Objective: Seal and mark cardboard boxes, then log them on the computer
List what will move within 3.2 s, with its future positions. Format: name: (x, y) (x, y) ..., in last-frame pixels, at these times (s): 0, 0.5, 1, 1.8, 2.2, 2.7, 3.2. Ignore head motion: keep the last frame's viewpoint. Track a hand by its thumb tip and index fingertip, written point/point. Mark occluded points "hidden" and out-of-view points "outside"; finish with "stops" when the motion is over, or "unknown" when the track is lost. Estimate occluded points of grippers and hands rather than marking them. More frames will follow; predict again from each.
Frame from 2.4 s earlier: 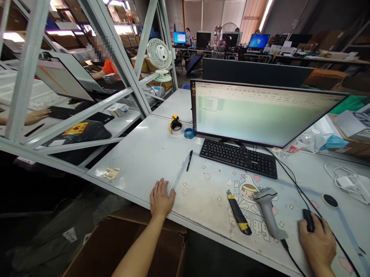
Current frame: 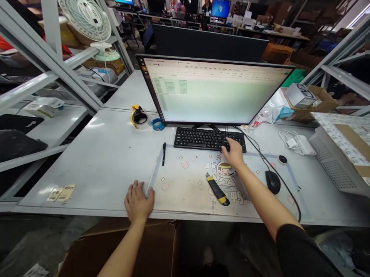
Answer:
right hand: (225, 147)/(228, 139) (219, 141)/(222, 136) unknown

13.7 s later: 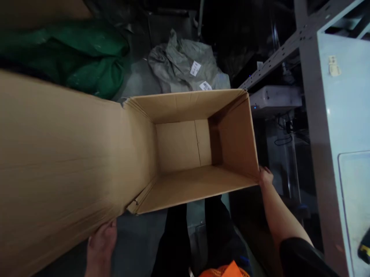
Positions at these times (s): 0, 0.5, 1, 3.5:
large brown cardboard box: (188, 150) (187, 151) (168, 165) (187, 171)
right hand: (258, 164)/(261, 165) (259, 181)/(260, 184) (238, 199)/(233, 191) outside/(163, 259)

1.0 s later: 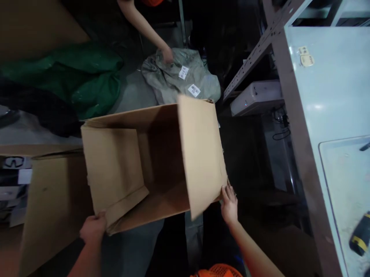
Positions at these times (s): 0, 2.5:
large brown cardboard box: (157, 165) (172, 170)
left hand: (108, 211)/(102, 218) (130, 148)/(124, 131)
right hand: (226, 195)/(221, 188) (140, 271)/(151, 252)

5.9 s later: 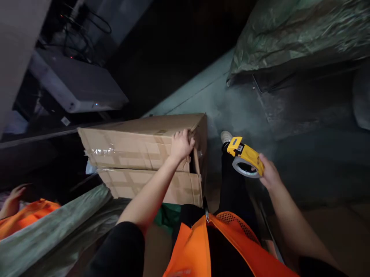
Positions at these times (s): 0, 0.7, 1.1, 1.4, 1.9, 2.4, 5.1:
yellow tape dispenser with tape roll: (246, 158) (234, 132) (211, 151) (181, 176) (184, 254) (210, 272) (210, 116)
left hand: (191, 137)/(188, 131) (200, 128)/(199, 127) (180, 166)/(185, 168) (155, 184)/(171, 176) (168, 253)/(181, 242) (196, 271)/(209, 255) unknown
right hand: (257, 154)/(252, 159) (244, 125)/(240, 132) unknown

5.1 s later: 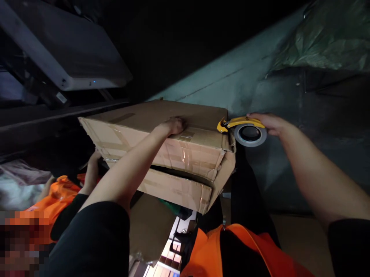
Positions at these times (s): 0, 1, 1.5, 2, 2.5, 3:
large brown cardboard box: hidden hidden hidden (145, 158) (153, 153) (159, 145)
yellow tape dispenser with tape roll: (244, 130) hidden hidden (233, 135) (239, 134) (242, 130)

